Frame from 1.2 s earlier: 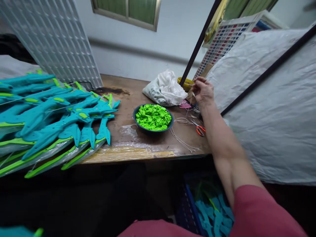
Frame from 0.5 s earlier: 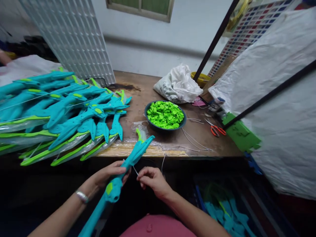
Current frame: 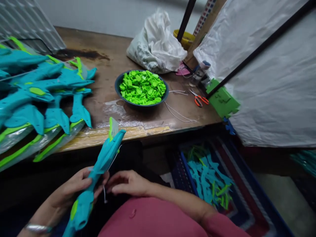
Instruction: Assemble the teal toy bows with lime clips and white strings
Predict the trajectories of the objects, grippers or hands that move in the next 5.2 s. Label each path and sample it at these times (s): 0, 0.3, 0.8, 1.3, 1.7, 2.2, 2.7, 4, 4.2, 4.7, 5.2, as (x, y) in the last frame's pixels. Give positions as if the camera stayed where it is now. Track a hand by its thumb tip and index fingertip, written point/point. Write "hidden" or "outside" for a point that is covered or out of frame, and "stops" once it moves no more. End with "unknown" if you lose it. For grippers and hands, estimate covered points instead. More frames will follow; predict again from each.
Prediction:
teal and lime toy bow: (81, 209) (82, 224) (91, 218) (93, 218) (92, 215) (101, 214) (109, 214) (101, 218) (105, 215) stops
white string: (105, 191) (138, 145) (164, 157) (168, 152) (155, 162) (152, 167) (148, 157) (164, 160) (165, 159) (160, 149) (159, 154)
left hand: (93, 180)/(107, 181) (92, 214)/(102, 210) (109, 206)/(113, 192) (116, 198)/(112, 195) (120, 196)/(116, 196) (132, 198)/(137, 175) (141, 203)/(147, 178) (140, 179)/(143, 180) (141, 178)/(139, 189) stops
right hand: (111, 191)/(107, 185) (140, 149)/(135, 151) (177, 141)/(175, 140) (184, 133)/(185, 130) (151, 154)/(150, 144) (143, 172)/(144, 170) (145, 203)/(143, 173) (171, 158)/(167, 157) (171, 160)/(170, 159) (165, 155)/(163, 150) (161, 161)/(159, 159)

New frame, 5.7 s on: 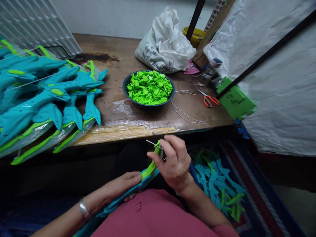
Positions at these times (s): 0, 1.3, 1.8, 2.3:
teal and lime toy bow: (109, 208) (114, 195) (83, 201) (96, 204)
white string: (158, 147) hidden (153, 161) (156, 179)
left hand: (144, 176)/(142, 184) outside outside (100, 177)/(103, 166)

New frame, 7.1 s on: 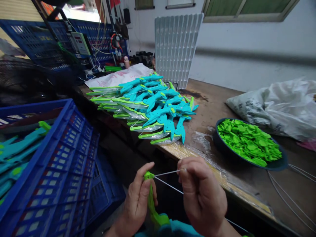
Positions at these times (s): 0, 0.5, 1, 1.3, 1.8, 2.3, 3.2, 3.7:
teal and lime toy bow: (175, 228) (168, 224) (174, 218) (168, 218) (169, 218) (170, 216) (175, 218) (174, 220)
white string: (175, 189) (214, 203) (216, 210) (213, 209) (214, 211) (215, 211) (208, 204) (206, 202)
left hand: (148, 181)/(153, 165) (156, 183)/(159, 189) (156, 186)/(160, 191) (153, 180)/(155, 189) (155, 179)/(155, 187) (161, 179)/(160, 187) (159, 175)/(157, 182) (160, 174)/(157, 182)
right hand: (181, 170)/(178, 174) (167, 191)/(162, 196) (159, 184)/(165, 190) (159, 186)/(159, 191) (166, 185)/(160, 185) (168, 184)/(165, 189) (164, 178)/(161, 183) (163, 180)/(159, 181)

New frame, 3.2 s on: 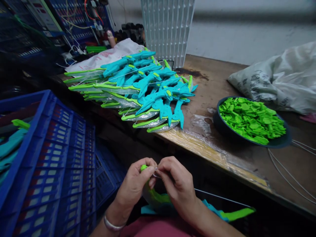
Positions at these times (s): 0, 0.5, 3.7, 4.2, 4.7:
white string: (289, 183) (289, 183) hidden hidden (209, 168)

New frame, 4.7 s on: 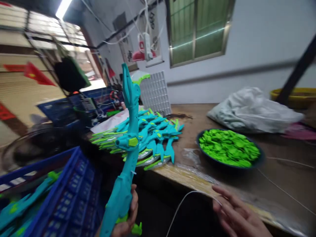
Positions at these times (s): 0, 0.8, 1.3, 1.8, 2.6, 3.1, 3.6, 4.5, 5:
teal and lime toy bow: (129, 142) (137, 158) outside outside outside outside outside outside outside
white string: (188, 194) (185, 202) (196, 198) (190, 199) (208, 220) (251, 217) (215, 212) (211, 210) (216, 212)
left hand: (124, 200)/(132, 187) outside/(177, 198) outside/(198, 225) (187, 216)/(197, 231) outside outside/(197, 234) outside/(195, 232) outside/(197, 225) (108, 202)/(118, 197)
right hand: (219, 202)/(212, 188) outside/(187, 224) (207, 232)/(193, 217) outside (215, 187)/(210, 186) (267, 212)/(262, 207) (221, 214)/(217, 219) (218, 215)/(215, 217) unknown

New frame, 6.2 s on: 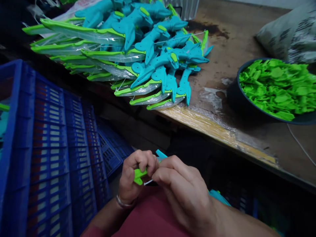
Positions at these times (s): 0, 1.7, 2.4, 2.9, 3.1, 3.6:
teal and lime toy bow: (190, 181) (211, 191) (191, 183) (184, 183) stops
white string: (149, 182) (256, 174) (220, 171) (211, 168) (210, 172) (206, 170)
left hand: (131, 168)/(142, 176) (172, 168)/(172, 164) (155, 161)/(158, 166) (154, 156)/(157, 161) (155, 157)/(159, 161) (152, 157)/(154, 164)
right hand: (163, 180)/(153, 187) (194, 150)/(186, 154) (159, 164)/(164, 168) (160, 165)/(151, 159) (163, 165)/(156, 167) (156, 174)/(149, 177)

